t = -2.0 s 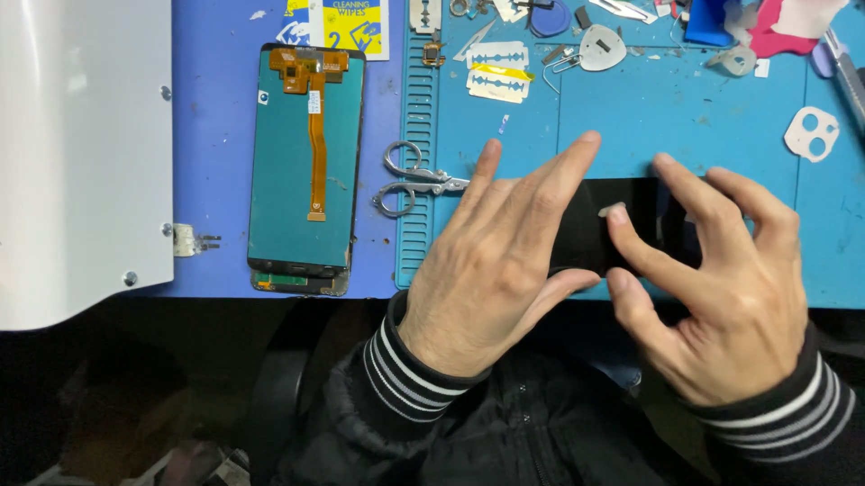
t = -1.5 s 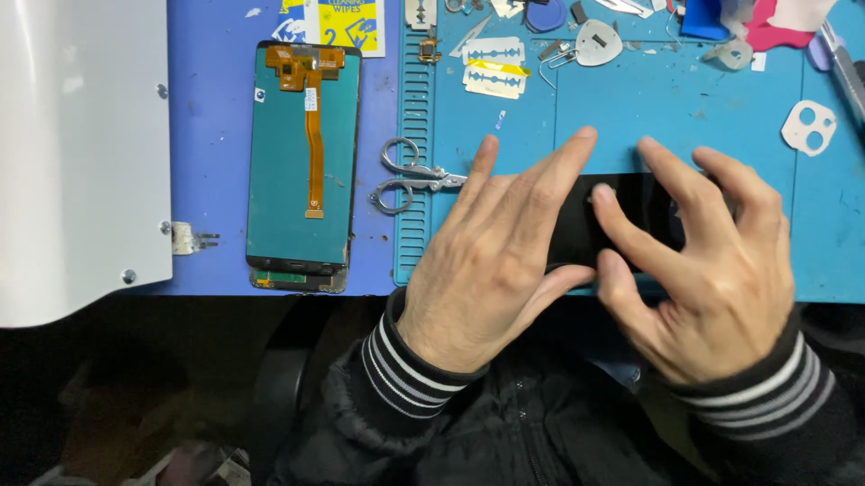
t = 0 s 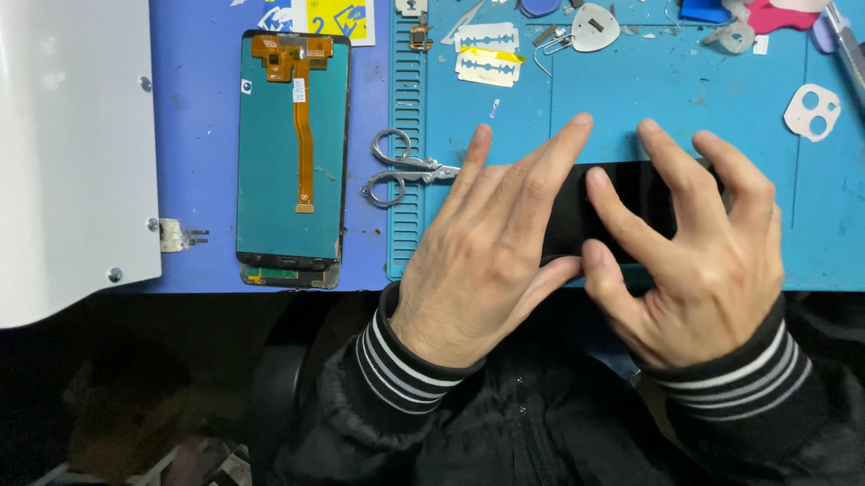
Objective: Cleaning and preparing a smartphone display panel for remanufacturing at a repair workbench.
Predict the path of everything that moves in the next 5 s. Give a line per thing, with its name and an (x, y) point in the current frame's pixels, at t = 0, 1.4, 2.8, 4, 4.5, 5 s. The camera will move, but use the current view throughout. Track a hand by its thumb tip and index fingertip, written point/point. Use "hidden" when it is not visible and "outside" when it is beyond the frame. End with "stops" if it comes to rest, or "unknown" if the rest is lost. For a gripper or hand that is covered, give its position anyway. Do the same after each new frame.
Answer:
small whitish wad of adhesive: hidden (590, 213) hidden (591, 215) (590, 222) (590, 236)
right hand: (591, 238)/(596, 179) (599, 262)/(599, 216) (581, 250)/(592, 190) (608, 263)/(601, 201) (603, 270)/(598, 209) (611, 299)/(601, 239)

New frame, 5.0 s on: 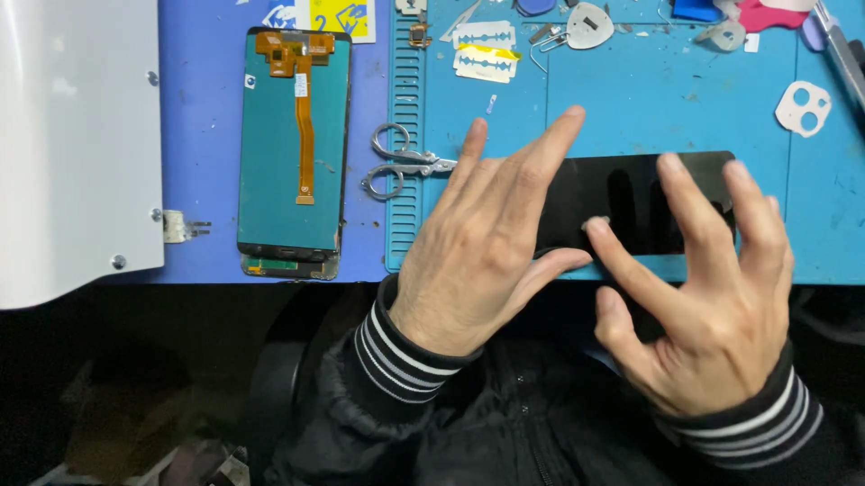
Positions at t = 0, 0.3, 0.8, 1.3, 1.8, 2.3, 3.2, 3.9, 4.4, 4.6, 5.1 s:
small whitish wad of adhesive: (587, 225) (588, 226) (592, 228) (623, 212) (609, 211) (619, 221) (637, 239) (593, 223) hidden hidden hidden
left hand: (594, 260)/(573, 120) (593, 265)/(572, 124) (593, 266)/(573, 124) (596, 268)/(574, 125) (596, 268)/(576, 126) (591, 260)/(577, 127) (599, 270)/(578, 130) (601, 283)/(579, 136) (600, 321)/(583, 136) (598, 316)/(582, 140) (593, 301)/(585, 140)
right hand: (608, 287)/(597, 228) (618, 282)/(601, 223) (629, 277)/(608, 227) (648, 246)/(641, 211) (628, 279)/(617, 215) (602, 229)/(612, 166) (661, 238)/(660, 232) (605, 295)/(603, 218) (602, 302)/(597, 241) (606, 301)/(595, 240) (588, 270)/(593, 206)

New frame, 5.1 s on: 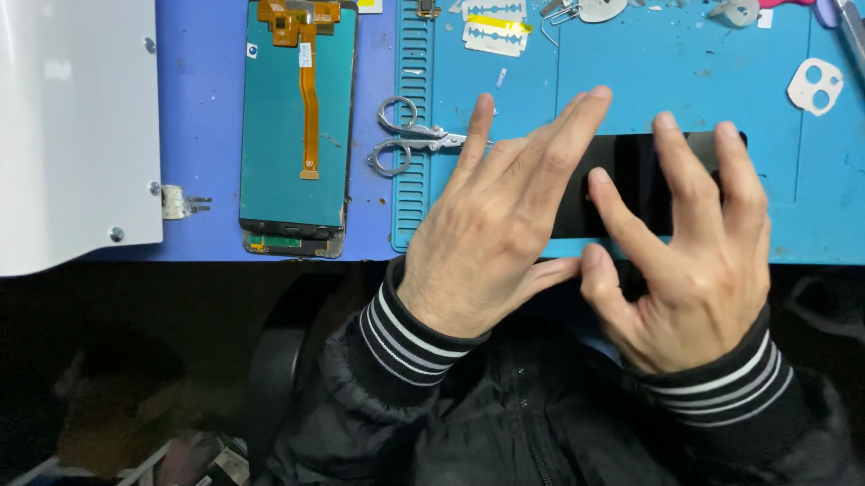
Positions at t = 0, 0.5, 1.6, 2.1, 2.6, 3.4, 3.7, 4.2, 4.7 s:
small whitish wad of adhesive: hidden (587, 218) (587, 195) (587, 198) (588, 202) hidden hidden hidden (606, 227)
right hand: (591, 244)/(598, 179) (612, 273)/(596, 220) (577, 247)/(597, 180) (584, 247)/(604, 188) (599, 255)/(598, 200) (577, 263)/(589, 204) (597, 265)/(593, 210) (599, 269)/(592, 212) (597, 289)/(592, 232)

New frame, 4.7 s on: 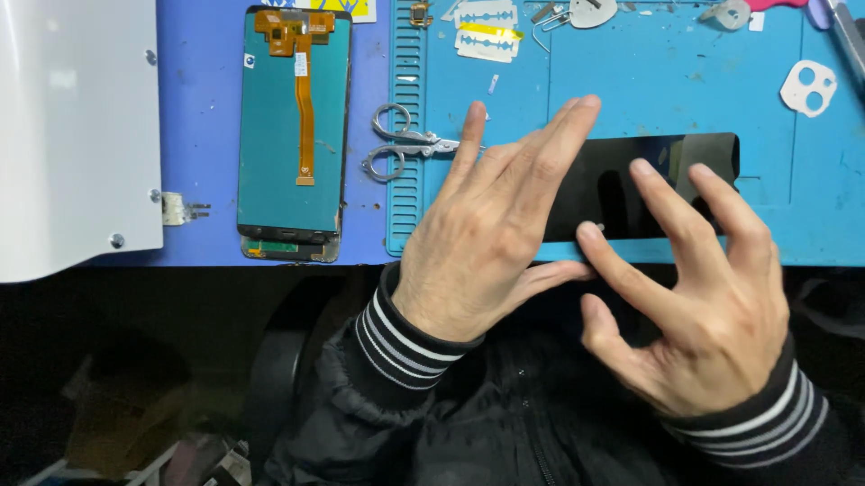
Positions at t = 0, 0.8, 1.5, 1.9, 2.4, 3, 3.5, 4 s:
right hand: (590, 289)/(585, 232) (585, 296)/(585, 239) (595, 282)/(579, 230) (607, 289)/(592, 234) (653, 264)/(636, 242) (607, 228)/(609, 228) (572, 276)/(574, 208) (568, 287)/(575, 214)

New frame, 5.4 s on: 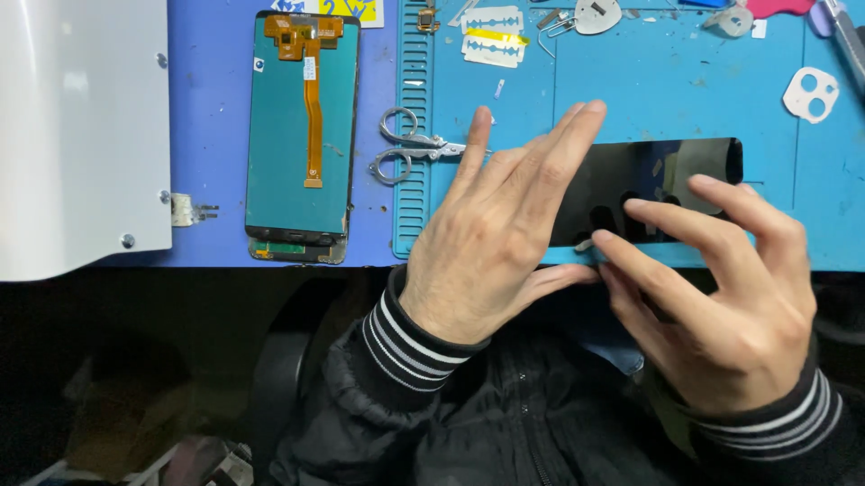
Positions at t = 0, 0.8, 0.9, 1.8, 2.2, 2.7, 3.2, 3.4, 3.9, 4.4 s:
small whitish wad of adhesive: (584, 246) (581, 218) (581, 209) (579, 199) (577, 195) (579, 187) (573, 188) (582, 199) (576, 191) hidden
left hand: (596, 296)/(591, 118) (589, 299)/(594, 117) (586, 303)/(594, 115) (588, 278)/(593, 112) (583, 283)/(591, 105) (585, 264)/(594, 109) (598, 254)/(589, 112) (590, 290)/(586, 110) (587, 293)/(589, 107) (580, 261)/(597, 113)
right hand: (614, 258)/(605, 236) (588, 265)/(592, 219) (580, 272)/(593, 210) (580, 253)/(592, 196) (569, 260)/(586, 196) (577, 243)/(589, 181) (580, 223)/(584, 175) (589, 257)/(583, 207) (574, 264)/(585, 194) (575, 235)/(589, 170)

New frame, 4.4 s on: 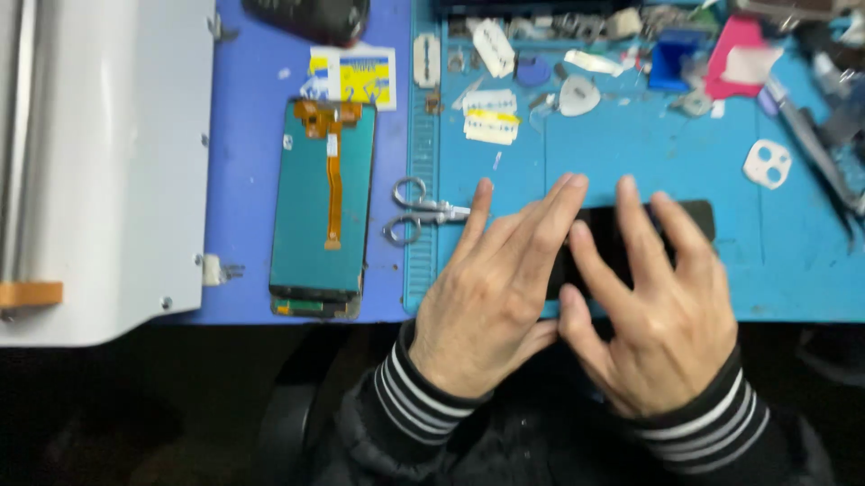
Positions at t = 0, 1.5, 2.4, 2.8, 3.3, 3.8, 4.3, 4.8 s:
small whitish wad of adhesive: hidden (580, 259) (575, 250) (573, 242) (565, 240) hidden hidden hidden
left hand: (570, 309)/(578, 188) (609, 324)/(591, 196) (597, 333)/(586, 203) (601, 316)/(577, 189) (595, 310)/(571, 204) (605, 339)/(571, 204) (607, 339)/(569, 206) (598, 327)/(572, 205)
right hand: (565, 287)/(575, 230) (569, 322)/(588, 261) (573, 303)/(585, 250) (569, 303)/(583, 248) (571, 289)/(578, 243) (569, 267)/(569, 214) (560, 272)/(567, 214) (569, 286)/(571, 240)

